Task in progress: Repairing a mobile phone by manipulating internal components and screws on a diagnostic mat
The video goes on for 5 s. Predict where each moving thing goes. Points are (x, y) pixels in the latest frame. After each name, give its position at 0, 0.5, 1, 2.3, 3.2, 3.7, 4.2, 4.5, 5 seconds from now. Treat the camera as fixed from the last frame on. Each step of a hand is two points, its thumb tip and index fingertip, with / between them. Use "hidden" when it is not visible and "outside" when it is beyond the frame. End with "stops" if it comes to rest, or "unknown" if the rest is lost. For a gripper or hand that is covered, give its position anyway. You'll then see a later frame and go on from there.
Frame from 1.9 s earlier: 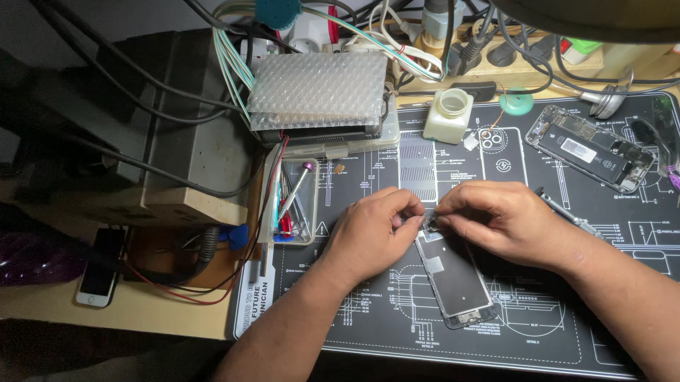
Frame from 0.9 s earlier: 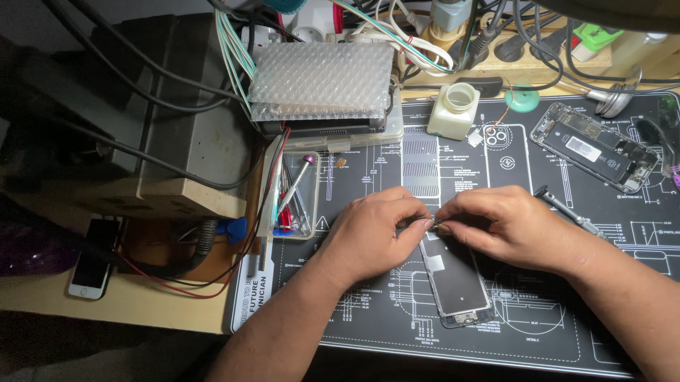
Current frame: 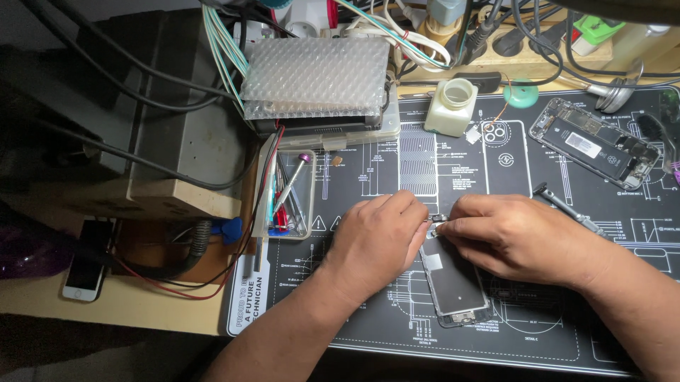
phone screen assembly: (455, 274) (456, 274) (455, 274) (449, 268) (445, 250) (449, 266) stops
black tweezers: hidden hidden hidden (541, 217) (541, 217) (561, 231) (539, 219) (482, 227) (502, 217)
right hand: (456, 248)/(438, 235) (451, 243)/(445, 232) (451, 242)/(447, 232) (448, 243)/(450, 236) (540, 229)/(528, 212) (579, 246)/(594, 239) (537, 231)/(537, 227) (499, 229)/(493, 233) (476, 226)/(471, 219)

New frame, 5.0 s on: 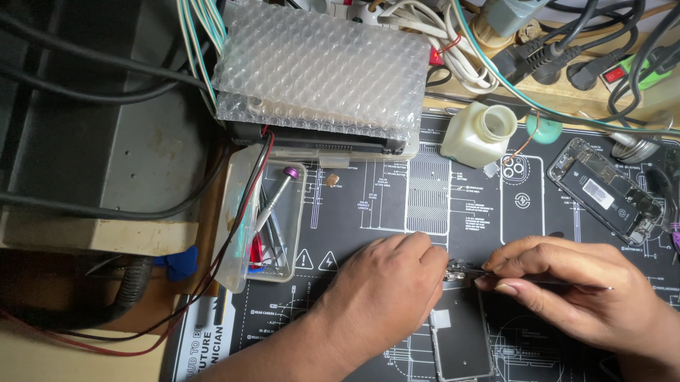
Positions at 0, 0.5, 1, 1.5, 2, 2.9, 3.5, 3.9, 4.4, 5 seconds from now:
black tweezers: (531, 278) (528, 290) (555, 278) (533, 287) (531, 287) (529, 290) (536, 296) stops
right hand: (509, 292)/(501, 280) (507, 302)/(500, 293) (528, 286)/(526, 276) (506, 300)/(507, 293) (504, 299)/(507, 290) (502, 301)/(506, 293) (508, 305)/(511, 294) (504, 305)/(508, 296) stops

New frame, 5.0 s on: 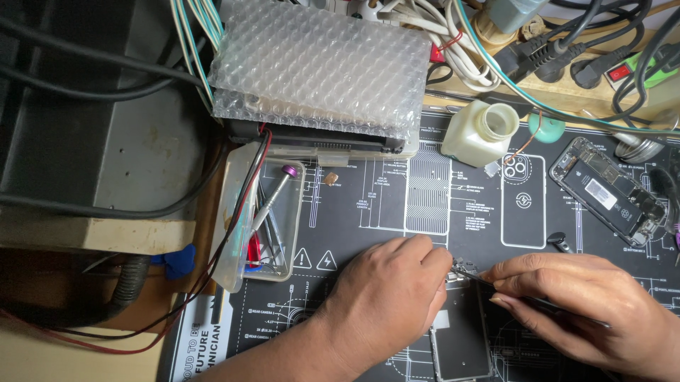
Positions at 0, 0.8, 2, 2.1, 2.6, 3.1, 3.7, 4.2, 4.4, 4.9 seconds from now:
left hand: (437, 275)/(428, 284) (440, 277)/(429, 281) (435, 274)/(427, 283) (436, 275)/(427, 282) (432, 281)/(442, 266) stops

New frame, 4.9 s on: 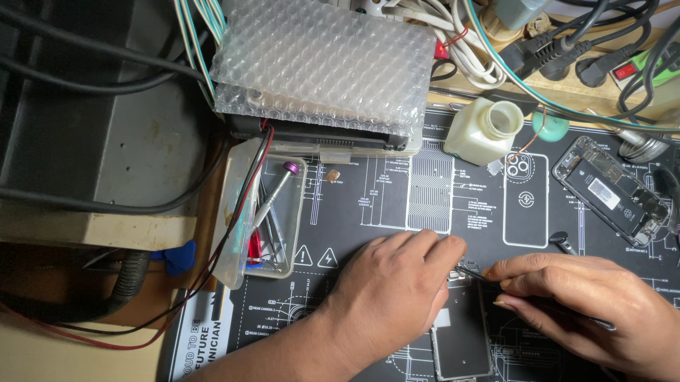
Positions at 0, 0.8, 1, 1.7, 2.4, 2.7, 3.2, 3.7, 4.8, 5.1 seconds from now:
black tweezers: (534, 297) (534, 296) (532, 299) (540, 297) (537, 299) (532, 297) (540, 298) (537, 298) (543, 296) (554, 292)
right hand: (510, 313)/(512, 298) (506, 311)/(514, 298) (505, 313)/(512, 302) (511, 310)/(517, 293) (509, 313)/(517, 301) (505, 313)/(514, 302) (510, 311)/(521, 297) (510, 311)/(516, 298) (512, 309)/(519, 294) (526, 306)/(533, 289)

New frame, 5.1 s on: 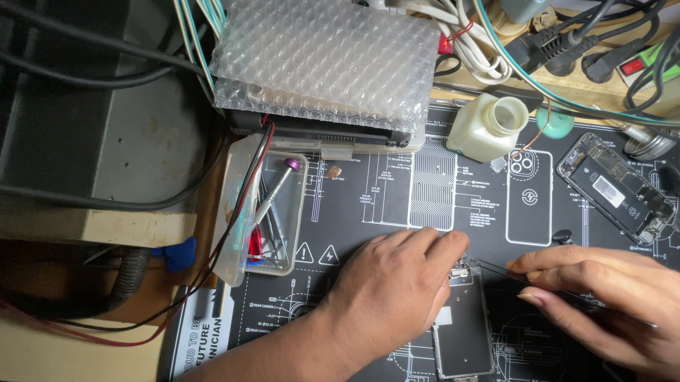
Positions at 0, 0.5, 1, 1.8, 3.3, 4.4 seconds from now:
black tweezers: (558, 291) (585, 233) (581, 228) hidden hidden outside
grey screwdriver with black cap: (565, 239) (572, 251) (576, 258) hidden hidden hidden
tiny black phone component: hidden hidden (381, 305) (458, 290) hidden hidden
left hand: (435, 281)/(448, 260) (431, 286)/(454, 255) (369, 240)/(379, 231) (454, 290)/(449, 290) (460, 290)/(468, 263) (446, 270)/(454, 267)
right hand: (529, 304)/(536, 287) (568, 243)/(568, 229) (571, 243)/(575, 233) (543, 295)/(542, 277) (503, 276)/(480, 249) (498, 330)/(514, 323)

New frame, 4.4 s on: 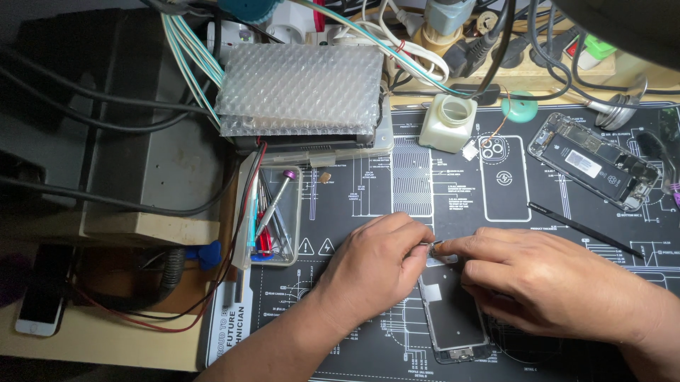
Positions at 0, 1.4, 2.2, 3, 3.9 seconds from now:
left hand: (420, 247)/(428, 245) (423, 249)/(431, 241) (424, 250)/(431, 240) (422, 249)/(428, 243) (419, 251)/(430, 230)
right hand: (475, 298)/(490, 291) (472, 237)/(476, 241) (463, 253)/(453, 243) (454, 255)/(446, 244) (461, 251)/(441, 237)

